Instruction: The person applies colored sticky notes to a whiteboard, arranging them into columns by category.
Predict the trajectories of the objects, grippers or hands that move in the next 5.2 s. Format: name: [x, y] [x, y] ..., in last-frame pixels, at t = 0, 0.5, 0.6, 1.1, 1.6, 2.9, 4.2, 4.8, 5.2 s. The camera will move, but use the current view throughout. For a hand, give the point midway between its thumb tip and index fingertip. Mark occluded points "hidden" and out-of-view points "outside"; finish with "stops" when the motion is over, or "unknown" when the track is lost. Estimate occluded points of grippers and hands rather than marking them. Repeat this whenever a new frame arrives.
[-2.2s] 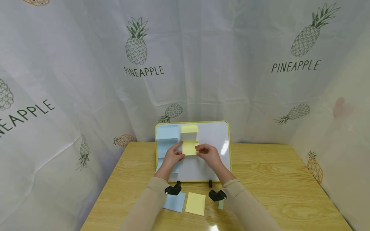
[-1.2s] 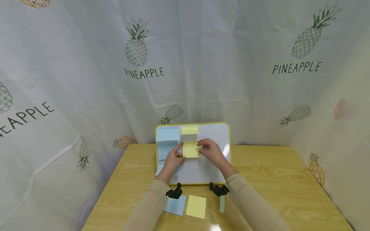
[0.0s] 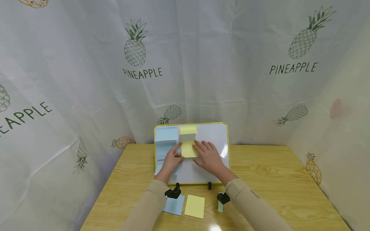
yellow square sticky note: [195, 206] [195, 206] [195, 206] [195, 206] [195, 206] [195, 206] [195, 204] [195, 201] [196, 195]
left hand: [183, 151] [182, 154] [181, 154] [175, 161] [173, 166] [190, 207] [190, 210] [190, 207] [188, 203]
right hand: [194, 154] [189, 154] [187, 154] [182, 152] [179, 156] [196, 204] [197, 213] [200, 203] [202, 195]

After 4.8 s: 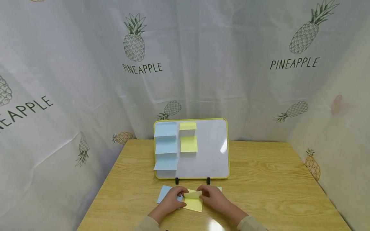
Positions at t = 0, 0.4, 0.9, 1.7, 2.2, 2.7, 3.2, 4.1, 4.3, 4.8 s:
yellow square sticky note: [194, 195] [195, 189] [194, 186] [196, 182] [197, 181] [199, 177] [200, 174] [194, 167] [192, 167] [190, 166]
left hand: [189, 202] [187, 197] [188, 198] [189, 198] [189, 198] [189, 199] [189, 190] [189, 169] [186, 169] [185, 168]
right hand: [199, 197] [201, 190] [202, 186] [204, 182] [205, 180] [208, 178] [208, 178] [201, 173] [199, 172] [196, 170]

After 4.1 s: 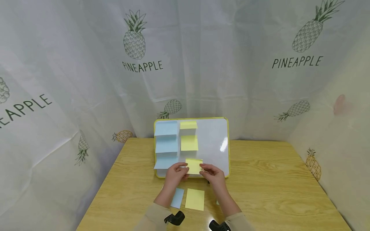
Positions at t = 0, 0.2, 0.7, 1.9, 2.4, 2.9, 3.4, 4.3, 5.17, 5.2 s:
yellow square sticky note: [194, 167] [192, 167] [190, 165] [189, 166] [189, 165] [189, 165] [188, 166] [187, 167] [190, 165] [190, 165]
left hand: [189, 169] [187, 169] [186, 168] [185, 168] [185, 167] [185, 169] [181, 173] [172, 179] [198, 187] [199, 187]
right hand: [202, 172] [200, 171] [197, 169] [194, 170] [196, 169] [193, 172] [188, 171] [181, 170] [207, 189] [209, 190]

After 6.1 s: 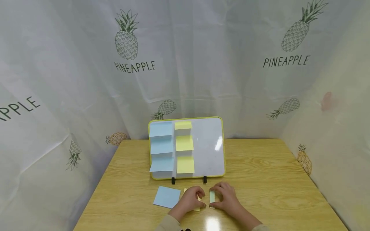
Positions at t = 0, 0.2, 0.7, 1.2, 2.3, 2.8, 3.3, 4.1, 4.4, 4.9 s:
narrow green sticky note: hidden hidden hidden [212, 195] [212, 188] [213, 184] [214, 182] [214, 162] [211, 156] [207, 137]
right hand: [211, 201] [210, 203] [210, 200] [212, 194] [213, 187] [214, 181] [216, 178] [217, 158] [215, 150] [212, 139]

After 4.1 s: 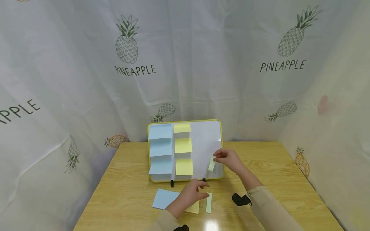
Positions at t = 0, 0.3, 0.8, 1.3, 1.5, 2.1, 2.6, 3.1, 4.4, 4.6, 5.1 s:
narrow green sticky note: [212, 164] [210, 158] [205, 139] [203, 132] [202, 131] stops
left hand: [211, 195] [206, 171] [192, 134] [192, 128] [192, 129] [197, 130] [197, 129] [197, 128] [202, 129] [204, 130] [206, 150]
right hand: [216, 160] [214, 152] [211, 142] [206, 134] [206, 133] [203, 133] [202, 134] [202, 137] [213, 162] [215, 165] [218, 172]

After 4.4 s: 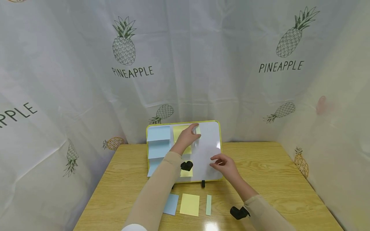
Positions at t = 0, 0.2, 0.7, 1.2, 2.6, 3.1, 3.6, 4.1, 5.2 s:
narrow green sticky note: hidden hidden hidden hidden hidden [209, 202] [209, 197] [209, 190] [211, 181]
left hand: [200, 130] [202, 131] [205, 152] [203, 179] [208, 212] [209, 211] stops
right hand: [212, 164] [214, 167] [217, 174] [215, 190] [209, 209] [210, 204] [211, 196] [211, 190] [214, 179]

